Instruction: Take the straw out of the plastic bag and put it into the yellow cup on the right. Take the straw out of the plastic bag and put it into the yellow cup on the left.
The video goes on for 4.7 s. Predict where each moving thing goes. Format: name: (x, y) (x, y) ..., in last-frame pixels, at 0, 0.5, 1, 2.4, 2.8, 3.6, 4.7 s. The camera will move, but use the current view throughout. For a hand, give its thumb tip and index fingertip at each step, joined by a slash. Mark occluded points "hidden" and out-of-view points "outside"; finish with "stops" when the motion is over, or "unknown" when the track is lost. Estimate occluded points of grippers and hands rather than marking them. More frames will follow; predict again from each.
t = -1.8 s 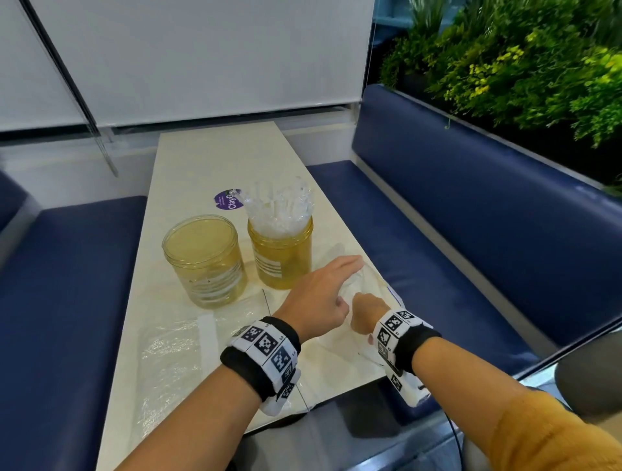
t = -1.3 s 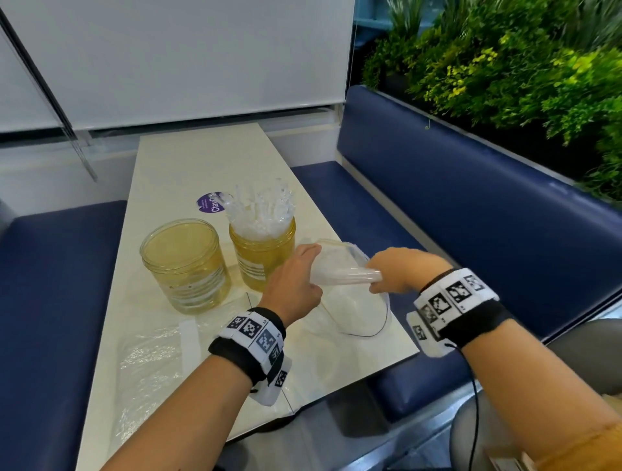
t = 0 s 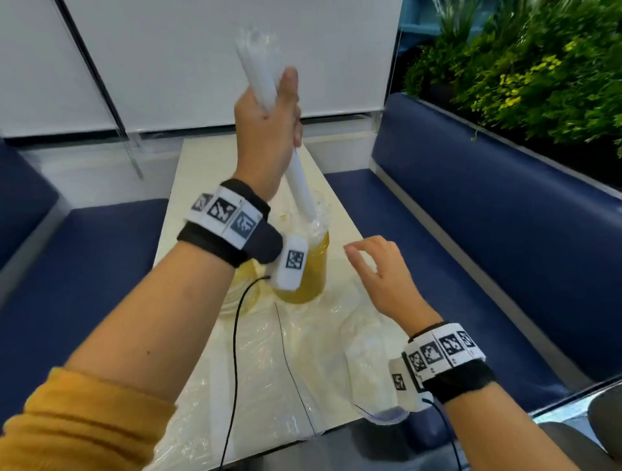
clear zip bag with white label: (238, 384) (238, 384) (238, 384) (238, 384) (238, 384) (216, 397) (103, 399)
bunch of white wrapped straws: (280, 131) (279, 175) (293, 220) hidden hidden hidden hidden
left hand: (293, 72)/(292, 106) (293, 142)/(297, 166) (314, 196)/(282, 169) (283, 222)/(278, 201) (296, 231)/(288, 193) (267, 374)/(243, 322) (186, 296)/(186, 315)
right hand: (351, 250)/(345, 249) (344, 295)/(344, 286) (319, 193)/(316, 167) (290, 202)/(302, 196) (295, 190)/(303, 171) (273, 350)/(275, 356) (189, 290)/(186, 306)

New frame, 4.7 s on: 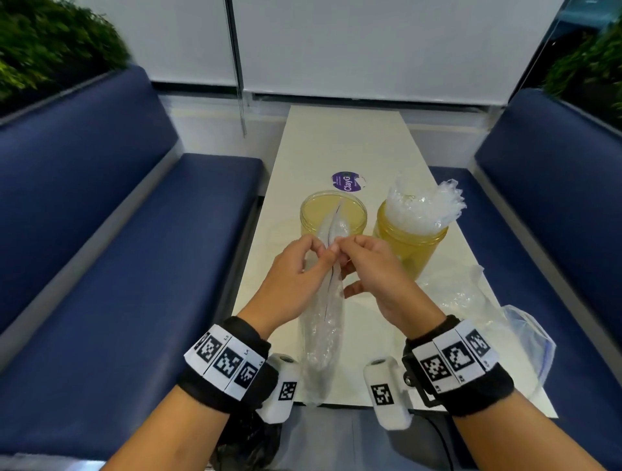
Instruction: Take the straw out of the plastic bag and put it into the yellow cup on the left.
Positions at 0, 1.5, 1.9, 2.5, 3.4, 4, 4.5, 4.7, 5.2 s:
clear zip bag with white label: (323, 306) (328, 307) (336, 295) (344, 295) (336, 308) (335, 316) (333, 308) (327, 313) (318, 312)
bunch of clear wrapped straws: hidden hidden hidden hidden hidden (308, 240) (299, 235) (295, 236) (306, 130)
left hand: (338, 245)/(328, 262) (311, 241)/(305, 252) (322, 241)/(299, 246) (302, 255)/(315, 222) (324, 271)/(312, 222) (349, 249)/(321, 230) (324, 231)/(322, 219) (318, 235)/(320, 232) (328, 265)/(305, 248)
right hand: (335, 241)/(332, 255) (364, 258)/(376, 267) (384, 244)/(396, 245) (378, 217)/(386, 213) (312, 249)/(319, 242) (273, 211)/(283, 207) (264, 232)/(288, 187) (264, 234)/(282, 220) (288, 78)/(304, 72)

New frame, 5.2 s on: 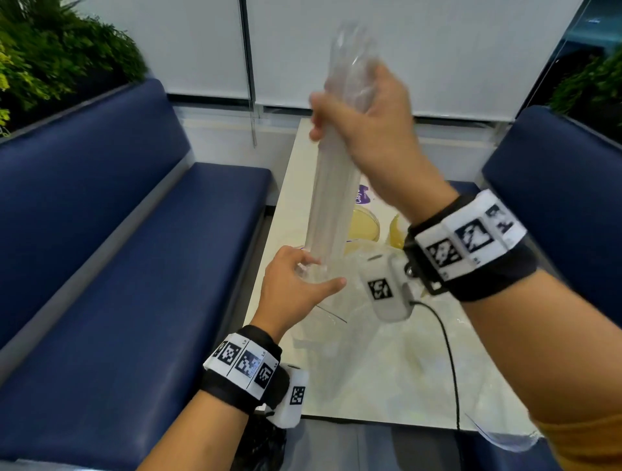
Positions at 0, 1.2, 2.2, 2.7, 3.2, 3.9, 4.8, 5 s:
clear zip bag with white label: (340, 325) (328, 304) (333, 317) (335, 325) (333, 328) (327, 332) (333, 311) (331, 313)
bunch of clear wrapped straws: (338, 151) (329, 204) stops
bunch of clear wrapped straws: hidden hidden hidden (308, 259) (298, 246) (319, 194) (389, 100) (366, 154)
left hand: (346, 278)/(323, 261) (278, 259)/(295, 246) (316, 274)/(307, 238) (354, 266)/(319, 228) (321, 254)/(318, 235) (341, 278)/(321, 255) (318, 280)/(311, 263) (316, 280)/(308, 261)
right hand: (317, 99)/(332, 94) (335, 166)/(343, 157) (306, 246)/(315, 242) (279, 211)/(299, 228) (267, 241)/(282, 229) (297, 139)/(302, 152) (387, 12)/(394, 26) (348, 91)/(356, 97)

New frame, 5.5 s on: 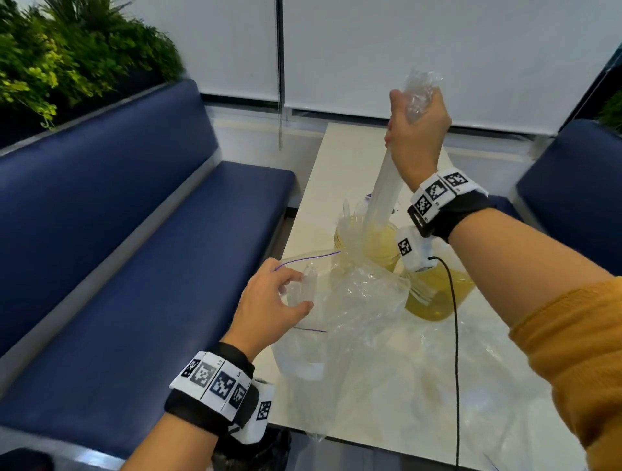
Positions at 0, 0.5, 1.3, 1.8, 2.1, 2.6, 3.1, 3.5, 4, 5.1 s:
clear zip bag with white label: (332, 330) (321, 326) (321, 326) (324, 329) (322, 326) (337, 333) (324, 345) (319, 339) (323, 361) (327, 346)
bunch of clear wrapped straws: (396, 165) (378, 190) (361, 232) (361, 232) (361, 232) hidden hidden hidden hidden hidden
bunch of clear wrapped straws: hidden hidden hidden hidden hidden hidden (294, 294) (294, 293) (298, 270) (296, 256)
left hand: (314, 302)/(306, 281) (289, 301)/(282, 280) (292, 300)/(285, 284) (294, 301)/(287, 286) (295, 299)/(289, 283) (315, 296)/(309, 269) (283, 301)/(299, 257) (279, 303)/(293, 258) (345, 301)/(312, 269) (323, 274)/(321, 267)
right hand: (395, 92)/(403, 101) (370, 132)/(376, 137) (375, 191)/(380, 169) (344, 183)/(346, 167) (360, 189)/(369, 201) (323, 201)/(336, 221) (276, 316)/(293, 276) (287, 300)/(287, 291) (277, 226)/(288, 226) (275, 251)/(281, 246)

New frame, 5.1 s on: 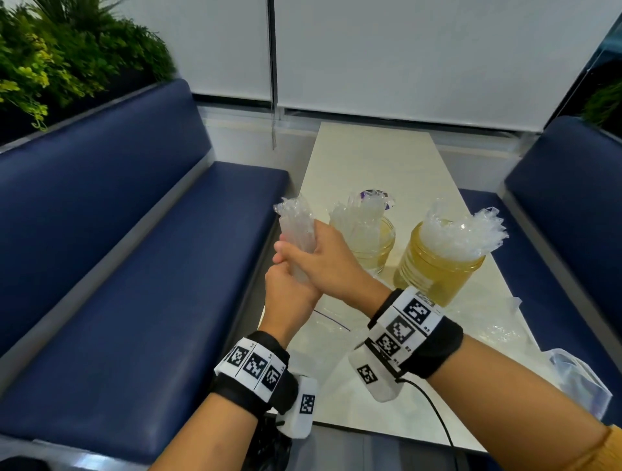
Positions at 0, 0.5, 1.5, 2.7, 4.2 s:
clear zip bag with white label: (330, 335) (334, 331) (326, 325) (329, 319) (333, 331)
bunch of clear wrapped straws: (299, 248) (382, 92) (358, 205) hidden hidden
left hand: (325, 266)/(323, 259) (330, 283)/(314, 270) (304, 293)/(310, 269) (319, 294)/(335, 256) (375, 318)/(347, 271)
right hand: (278, 243)/(284, 238) (378, 34)/(380, 37) (366, 177)/(369, 144) (360, 197)/(359, 192) (345, 286)/(341, 274)

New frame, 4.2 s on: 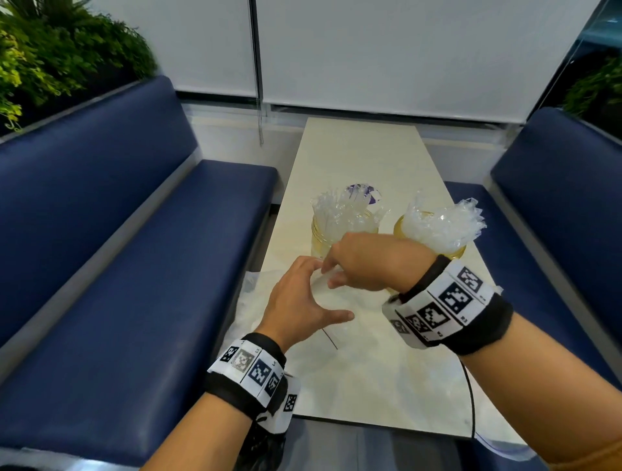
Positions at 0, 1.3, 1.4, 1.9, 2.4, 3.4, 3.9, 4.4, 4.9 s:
clear zip bag with white label: (316, 325) (330, 316) (328, 318) (315, 314) (314, 311) (317, 318) (322, 319) (317, 317) (331, 311)
bunch of clear wrapped straws: (326, 286) (326, 210) (341, 178) (353, 190) (344, 217) hidden hidden hidden hidden
bunch of clear wrapped straws: hidden hidden hidden hidden hidden hidden (322, 284) (326, 271) (307, 239)
left hand: (356, 311)/(329, 265) (339, 265)/(321, 263) (337, 266)/(320, 258) (318, 269)/(315, 250) (313, 264)/(314, 248) (306, 291)/(323, 251) (317, 291)/(322, 252) (345, 286)/(322, 258) (318, 252)/(322, 254)
right hand: (325, 280)/(322, 268) (309, 173)/(335, 200) (335, 118)/(356, 150) (348, 157)/(364, 168) (338, 175)/(339, 147) (325, 310)/(334, 291) (333, 292)/(329, 277) (332, 266)/(322, 252) (279, 230)/(304, 229)

